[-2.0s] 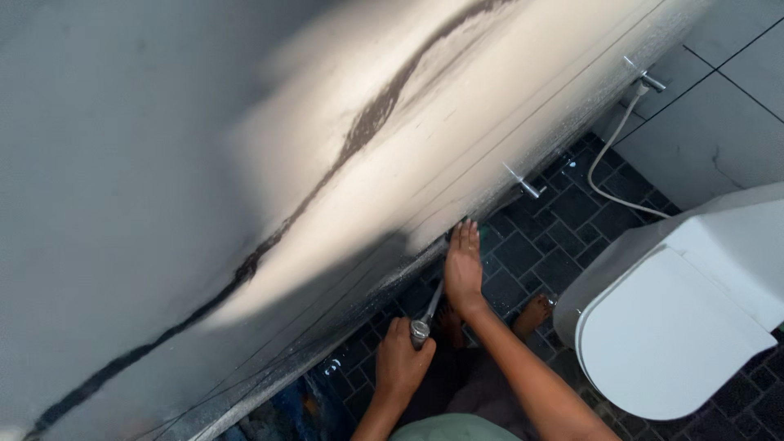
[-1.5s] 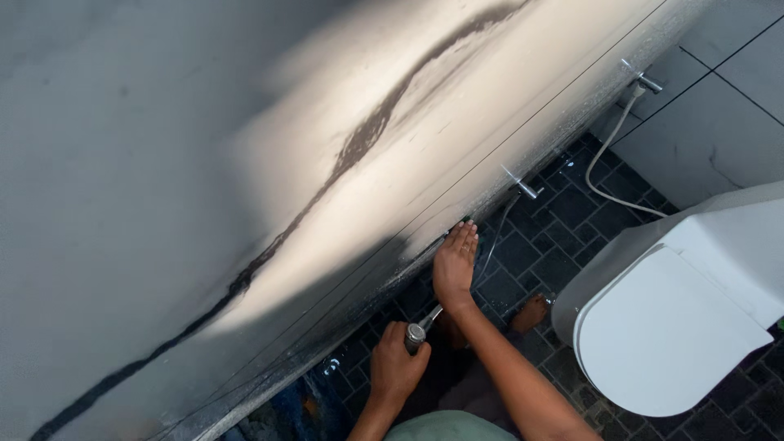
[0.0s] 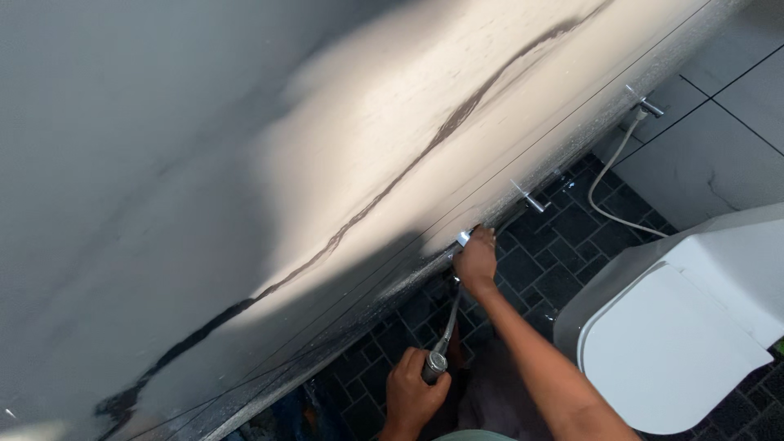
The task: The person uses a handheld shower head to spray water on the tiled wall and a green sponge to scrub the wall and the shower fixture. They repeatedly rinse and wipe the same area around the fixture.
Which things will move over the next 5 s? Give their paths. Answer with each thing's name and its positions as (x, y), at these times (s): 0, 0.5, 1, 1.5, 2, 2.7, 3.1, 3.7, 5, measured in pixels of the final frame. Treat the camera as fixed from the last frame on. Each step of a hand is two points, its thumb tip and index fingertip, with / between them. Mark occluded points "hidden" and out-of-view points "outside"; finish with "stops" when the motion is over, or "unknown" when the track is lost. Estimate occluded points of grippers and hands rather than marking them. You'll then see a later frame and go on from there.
chrome handheld shower head: (435, 364) (443, 358) (460, 372) (438, 377) (414, 380) (403, 381) (410, 378) (410, 373) (402, 383)
green sponge: (478, 229) (478, 239) (474, 249) (480, 240) (470, 256) (478, 238) (480, 242) (481, 249) (484, 228)
left hand: (441, 374)/(432, 363) (449, 366)/(437, 353) (465, 380)/(454, 369) (442, 386)/(432, 366) (413, 391)/(410, 374) (401, 392)/(398, 377) (409, 388)/(405, 370) (409, 383)/(406, 368) (397, 393)/(396, 383)
right hand: (463, 254)/(482, 227) (477, 244)/(474, 230) (473, 241)/(471, 240) (493, 233)/(488, 226) (487, 243)/(477, 241) (501, 225)/(499, 230) (502, 225)/(499, 223) (502, 231)/(494, 234) (447, 255)/(477, 234)

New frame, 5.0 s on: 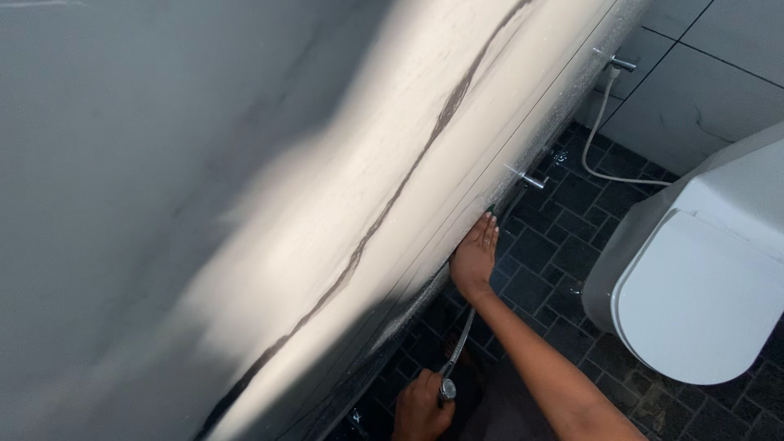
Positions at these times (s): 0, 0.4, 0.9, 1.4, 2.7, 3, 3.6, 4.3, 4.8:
green sponge: (491, 216) (486, 225) (497, 217) (488, 219) (479, 244) (481, 243) (490, 233) (487, 221) (486, 225)
right hand: (461, 251)/(485, 223) (465, 266)/(481, 229) (470, 248)/(488, 210) (501, 199)/(495, 217) (482, 243)/(480, 238) (483, 243)/(483, 231) (489, 237)/(490, 228) (480, 231)/(479, 230) (477, 243)/(473, 239)

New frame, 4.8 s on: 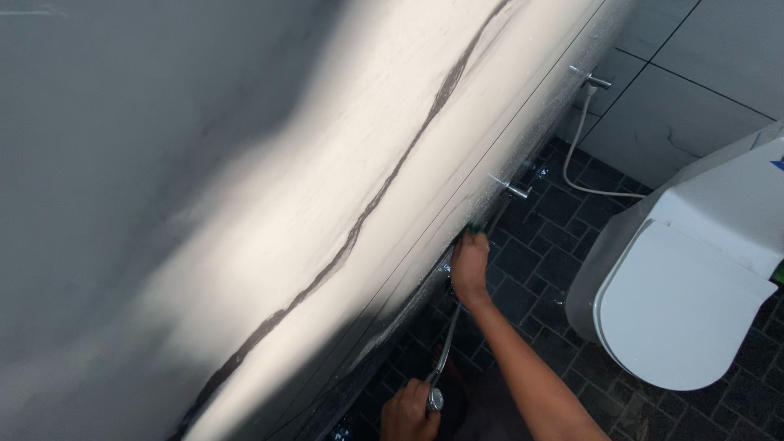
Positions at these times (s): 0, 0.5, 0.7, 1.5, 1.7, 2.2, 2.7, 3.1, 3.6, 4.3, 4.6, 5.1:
chrome handheld shower head: (435, 399) (436, 400) (432, 395) (430, 397) (431, 399) (426, 407) (431, 404) (433, 402) (429, 395) (419, 398) (418, 400) (408, 412)
green sponge: (473, 229) (472, 246) (473, 223) (474, 226) (471, 249) (476, 240) (473, 230) (470, 235) (476, 233) (477, 242) (467, 252) (463, 249)
left hand: (430, 413)/(426, 392) (434, 406)/(429, 389) (429, 405)/(425, 386) (427, 402)/(422, 387) (427, 404)/(423, 389) (422, 414)/(418, 396) (428, 408)/(424, 394) (432, 409)/(427, 393) (426, 399)/(422, 389) (416, 408)/(413, 390) (412, 411)/(411, 393) (406, 424)/(404, 396)
right hand: (465, 247)/(460, 244) (460, 257)/(464, 233) (461, 252)/(466, 238) (464, 251)/(470, 230) (451, 271)/(456, 256) (457, 253)/(466, 232) (477, 229)/(476, 224) (485, 210)/(481, 220) (488, 209)/(476, 233) (483, 224)/(468, 232) (478, 244)/(465, 232) (484, 245)/(473, 240)

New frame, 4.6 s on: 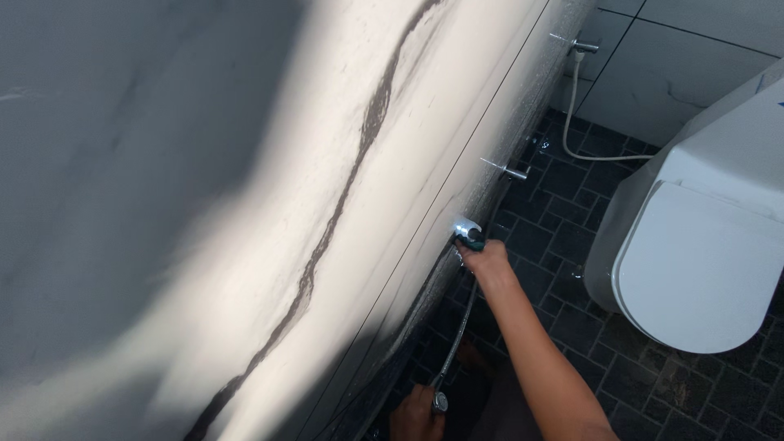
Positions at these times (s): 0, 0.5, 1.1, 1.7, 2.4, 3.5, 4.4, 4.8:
chrome handheld shower head: (440, 402) (433, 413) (439, 404) (449, 401) (452, 401) (450, 404) (458, 398) (462, 394)
green sponge: (472, 244) (466, 242) (471, 221) (463, 231) (472, 227) (463, 245) (473, 239) (472, 238)
left hand: (435, 413)/(432, 395) (432, 426)/(427, 397) (433, 420)/(430, 393) (446, 415)/(439, 392) (449, 413)/(443, 394) (448, 417)/(444, 398) (454, 410)/(451, 392) (456, 404)/(452, 380)
right hand: (481, 235)/(467, 224) (486, 235)/(475, 231) (477, 246)/(475, 216) (471, 248)/(470, 215) (478, 228)/(477, 231) (470, 242)/(464, 238) (472, 252)/(473, 238) (476, 250)/(473, 234)

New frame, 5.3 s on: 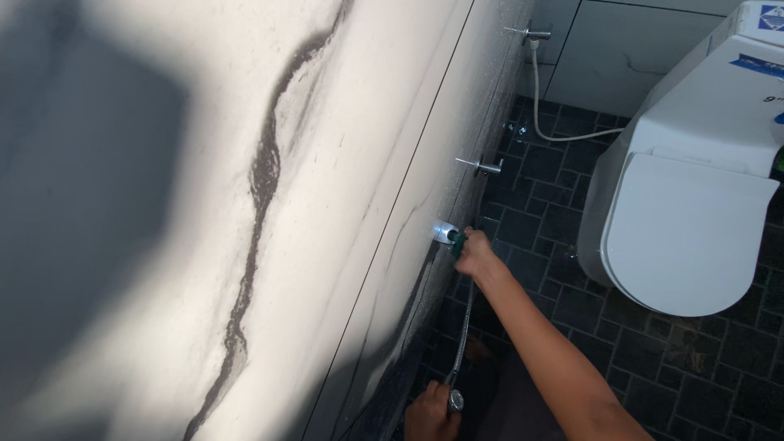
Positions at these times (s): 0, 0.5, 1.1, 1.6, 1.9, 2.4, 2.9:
chrome handheld shower head: (456, 401) (455, 399) (455, 399) (452, 394) (451, 356) (419, 258) (418, 232)
green sponge: (459, 244) (474, 232) (459, 242) (447, 220) (450, 226) (482, 208) (539, 170)
left hand: (451, 409)/(447, 397) (451, 413)/(446, 392) (451, 417)/(446, 393) (447, 409)/(443, 390) (451, 367)/(442, 349) (427, 264)/(416, 259) (426, 240)/(414, 234)
right hand: (469, 229)/(450, 234) (472, 216)/(465, 227) (458, 240)/(457, 233) (441, 244)/(450, 224) (443, 239)/(449, 239) (482, 199)/(483, 215) (537, 169)/(537, 173)

